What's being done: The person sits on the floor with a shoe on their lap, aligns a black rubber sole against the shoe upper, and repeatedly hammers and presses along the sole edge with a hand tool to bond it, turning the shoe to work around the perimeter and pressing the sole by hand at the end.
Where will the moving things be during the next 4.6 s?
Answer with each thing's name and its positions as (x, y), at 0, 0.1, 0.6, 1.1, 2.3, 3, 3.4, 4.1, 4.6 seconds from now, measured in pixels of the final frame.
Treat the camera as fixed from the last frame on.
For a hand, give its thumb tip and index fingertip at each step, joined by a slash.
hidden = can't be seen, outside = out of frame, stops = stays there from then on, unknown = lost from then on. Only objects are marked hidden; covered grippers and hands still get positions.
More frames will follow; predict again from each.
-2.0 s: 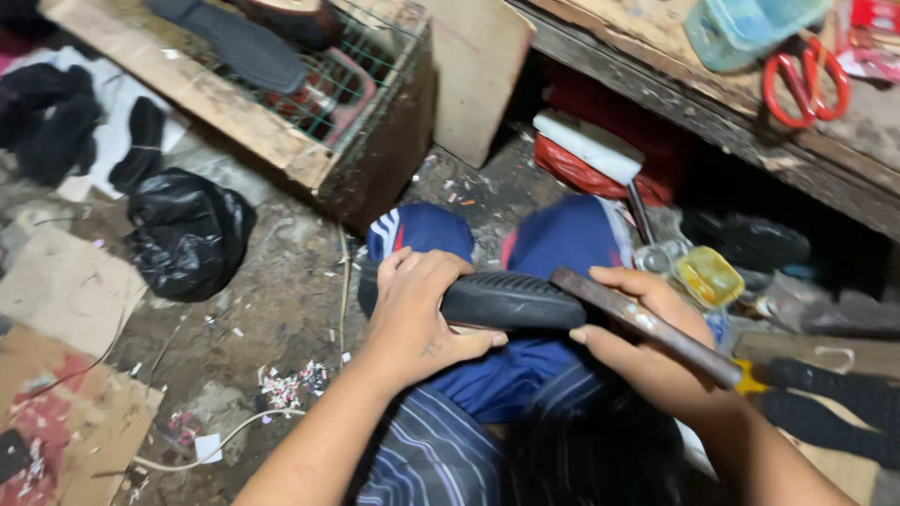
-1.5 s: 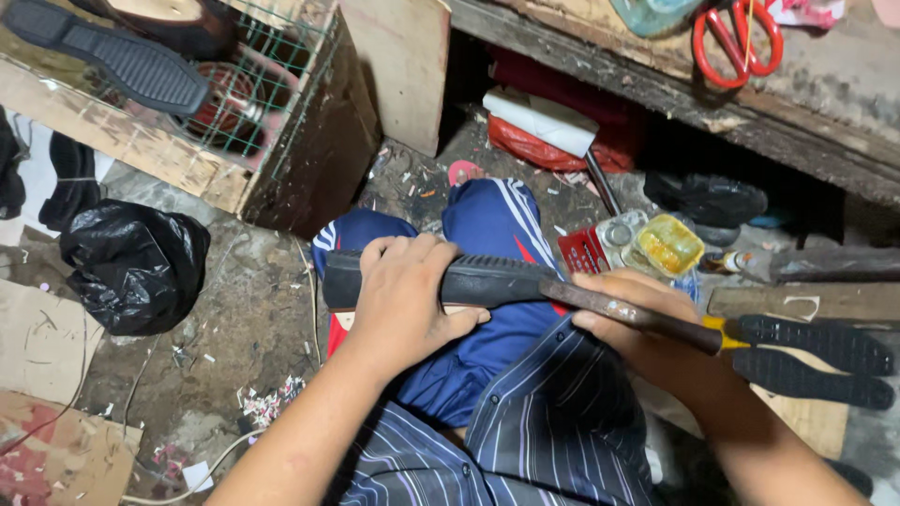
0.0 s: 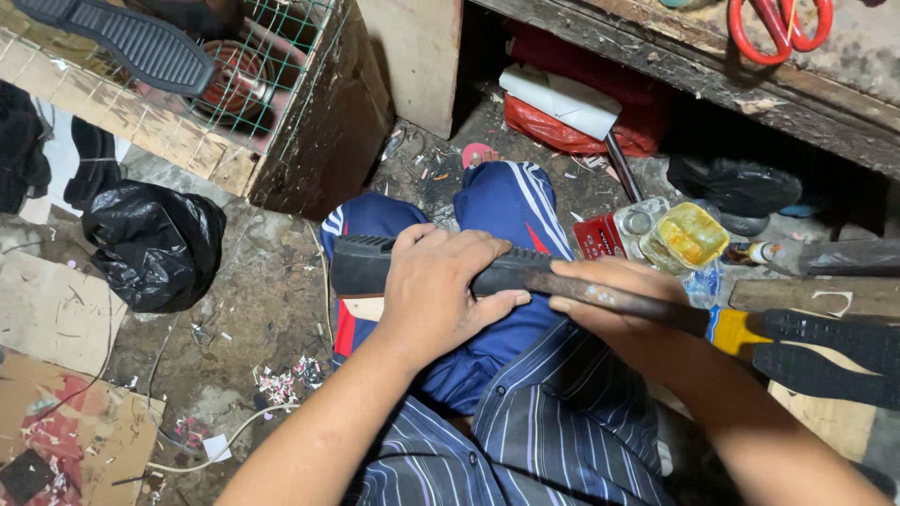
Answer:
black rubber-soled sandal: (450, 274) (449, 275) (439, 259) (438, 314) (437, 322) (357, 344) (373, 345) (369, 339) (368, 337)
rusty metal hammer tool: (616, 299) (611, 298) (537, 336) (514, 366) (514, 366) hidden hidden hidden hidden
left hand: (524, 301)/(503, 249) (524, 303)/(504, 251) (491, 293)/(463, 179) (489, 341)/(433, 232) (483, 362)/(444, 255) (366, 301)/(340, 251) (395, 309)/(354, 265) (386, 300)/(369, 255) (376, 292)/(363, 252)
right hand: (556, 313)/(560, 280) (552, 314)/(555, 287) (552, 369)/(543, 318) (493, 303)/(482, 211) (503, 289)/(489, 230) (408, 302)/(417, 273) (423, 324)/(424, 303) (431, 307)/(444, 287) (429, 299)/(447, 281)

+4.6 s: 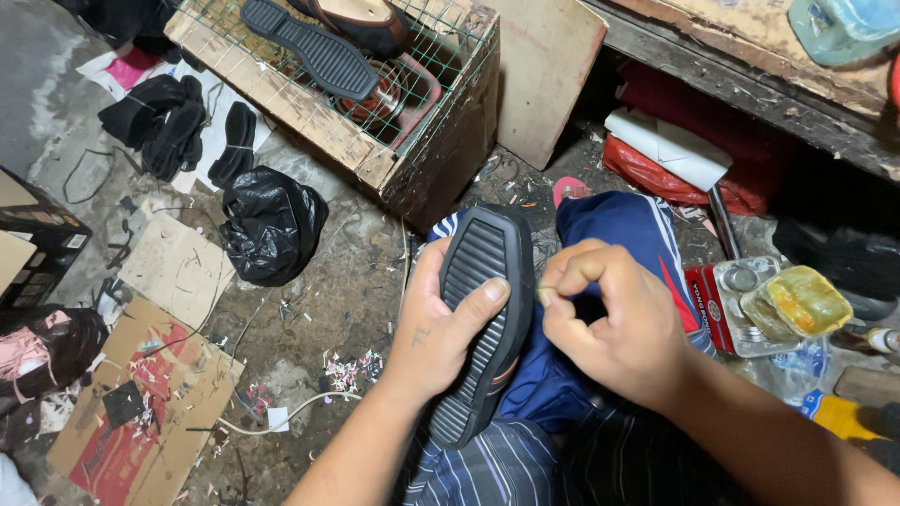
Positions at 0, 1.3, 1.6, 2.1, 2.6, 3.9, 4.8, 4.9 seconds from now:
black rubber-soled sandal: (481, 326) (496, 329) (496, 329) (494, 325) (493, 324) (496, 328) (492, 304) (502, 300)
left hand: (500, 285)/(485, 250) (528, 293)/(506, 256) (527, 294)/(508, 255) (524, 295)/(508, 257) (519, 292)/(511, 254) (527, 287)/(491, 255) (492, 261)/(492, 221) (482, 252)/(494, 208)
right hand: (546, 301)/(573, 285) (560, 303)/(591, 294) (563, 306)/(591, 297) (561, 309)/(586, 299) (566, 312)/(588, 299) (555, 303)/(566, 290) (547, 313)/(560, 248) (533, 324)/(559, 222)

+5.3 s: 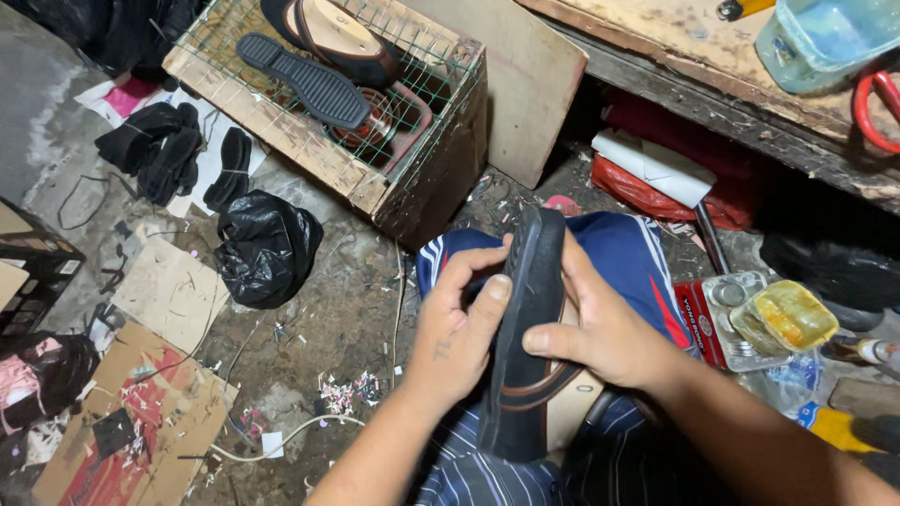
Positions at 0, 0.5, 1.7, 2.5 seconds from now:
black rubber-soled sandal: (532, 337) (527, 329) (475, 344) (500, 346)
left hand: (506, 284)/(511, 258) (483, 319)/(483, 292) (462, 214)/(479, 242) (514, 227)/(498, 243)
right hand: (528, 345)/(527, 223) (505, 342)/(530, 217) (501, 354)/(511, 270) (538, 322)/(549, 307)

